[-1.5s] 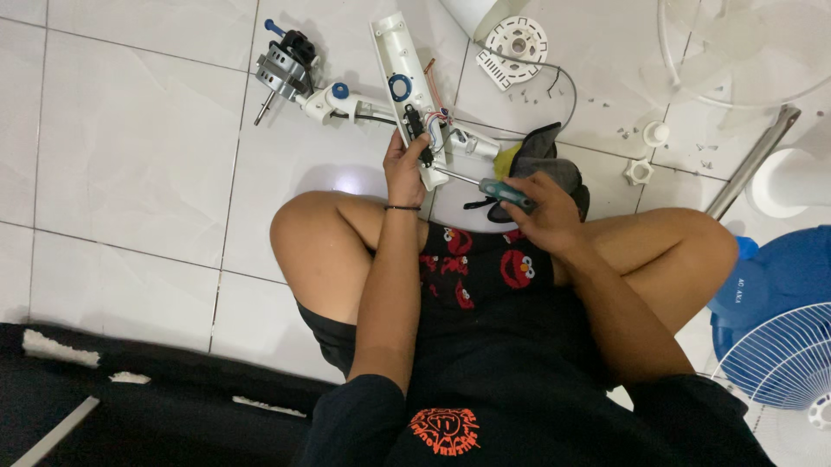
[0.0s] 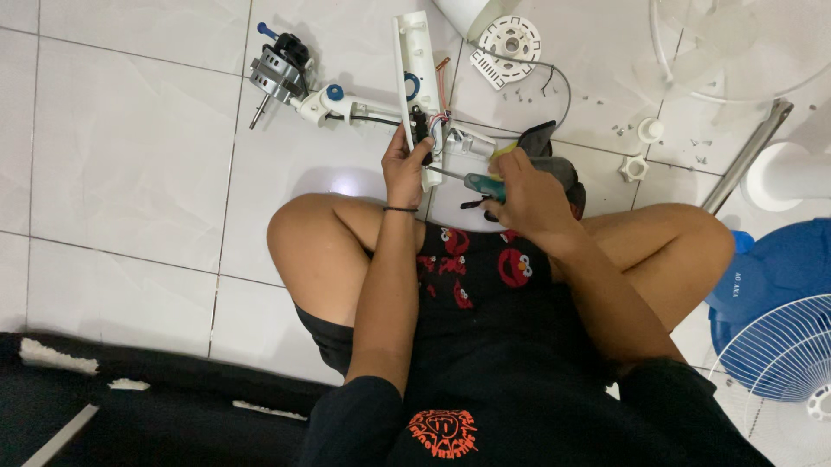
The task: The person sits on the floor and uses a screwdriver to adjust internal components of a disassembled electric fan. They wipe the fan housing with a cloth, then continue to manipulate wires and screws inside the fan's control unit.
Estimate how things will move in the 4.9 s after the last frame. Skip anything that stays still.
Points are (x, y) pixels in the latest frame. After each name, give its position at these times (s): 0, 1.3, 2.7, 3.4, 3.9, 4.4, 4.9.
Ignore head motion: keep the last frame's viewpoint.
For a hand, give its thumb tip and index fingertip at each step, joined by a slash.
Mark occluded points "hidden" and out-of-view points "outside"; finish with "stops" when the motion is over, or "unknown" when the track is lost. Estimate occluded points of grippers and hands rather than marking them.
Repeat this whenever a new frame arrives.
teal-handled screwdriver: (473, 180) (473, 181) (471, 179) (472, 178) (473, 178) (473, 179) (492, 184)
white and blue fan control panel housing: (418, 99) (418, 97) (413, 98) (419, 100) (417, 100) (420, 101) (429, 112)
left hand: (431, 140)/(417, 116) (429, 140)/(417, 117) (427, 140)/(416, 119) (428, 141)/(417, 118) (428, 140)/(416, 118) (429, 142)/(417, 118) (445, 149)/(430, 138)
right hand: (485, 201)/(497, 172) (482, 201)/(494, 174) (483, 199)/(493, 168) (475, 191)/(491, 178) (476, 192)/(492, 178) (477, 195)/(488, 176) (503, 200)/(515, 177)

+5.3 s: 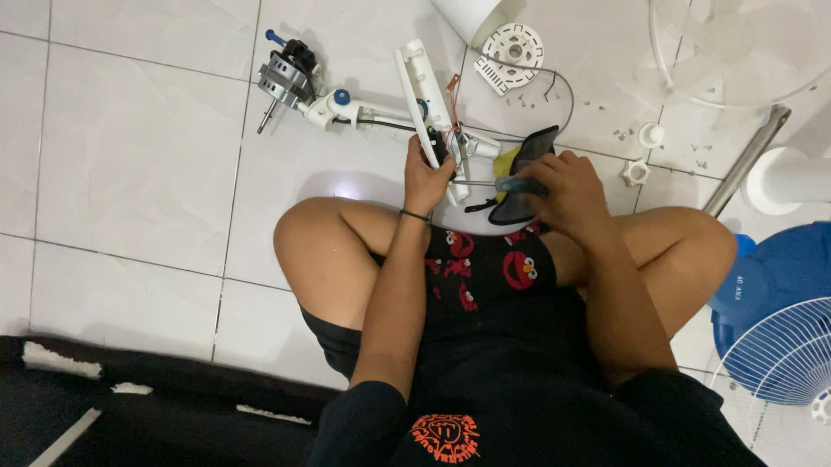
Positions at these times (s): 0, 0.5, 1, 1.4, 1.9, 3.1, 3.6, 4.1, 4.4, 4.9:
teal-handled screwdriver: (503, 184) (526, 186) (544, 184) stops
white and blue fan control panel housing: (431, 122) (415, 117) (442, 102) (484, 111) (481, 114) (487, 111) (483, 110) (475, 104) (476, 105) (481, 110)
left hand: (452, 154)/(434, 135) (427, 139)/(423, 128) (468, 160)/(420, 119) (486, 188)/(453, 126) (490, 187)/(454, 128) (486, 198)/(455, 128) (483, 190)/(452, 128) stops
right hand: (525, 198)/(520, 178) (546, 198)/(548, 179) (470, 168)/(467, 148) (481, 150)/(474, 141) (482, 150)/(472, 133) (491, 145)/(480, 134) (481, 161)/(475, 136) (468, 174)/(467, 136) (486, 151)/(473, 134) (477, 155)/(472, 138)

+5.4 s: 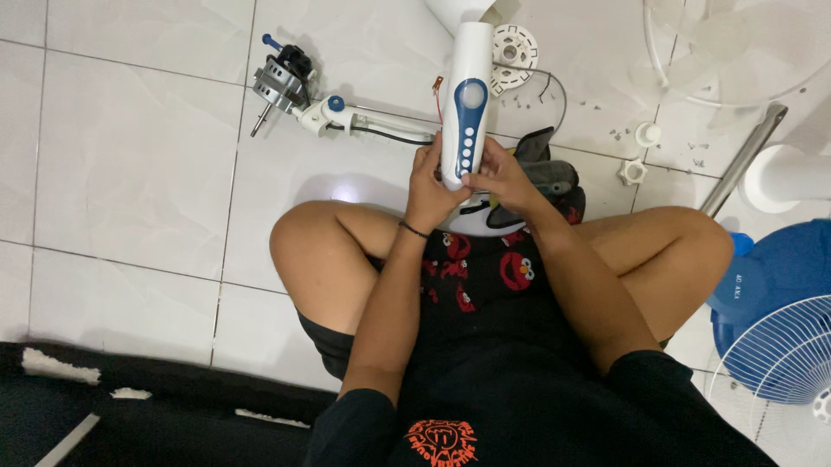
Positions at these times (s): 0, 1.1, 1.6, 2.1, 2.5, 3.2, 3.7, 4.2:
white and blue fan control panel housing: (466, 106) (390, 151) (396, 150) (403, 149) (403, 146) (411, 147) stops
left hand: (472, 186)/(442, 130) (394, 155)/(400, 152) (395, 162)/(397, 156) (404, 162)/(403, 154) (405, 155)/(398, 143) (416, 166)/(405, 141) (414, 157)/(409, 142) (412, 158)/(396, 143)
right hand: (465, 178)/(463, 139) (451, 190)/(444, 175) (477, 155)/(478, 136) (412, 122)/(409, 96) (416, 126)/(411, 102) (419, 140)/(416, 131) (425, 133)/(417, 125) (428, 143)/(407, 140)

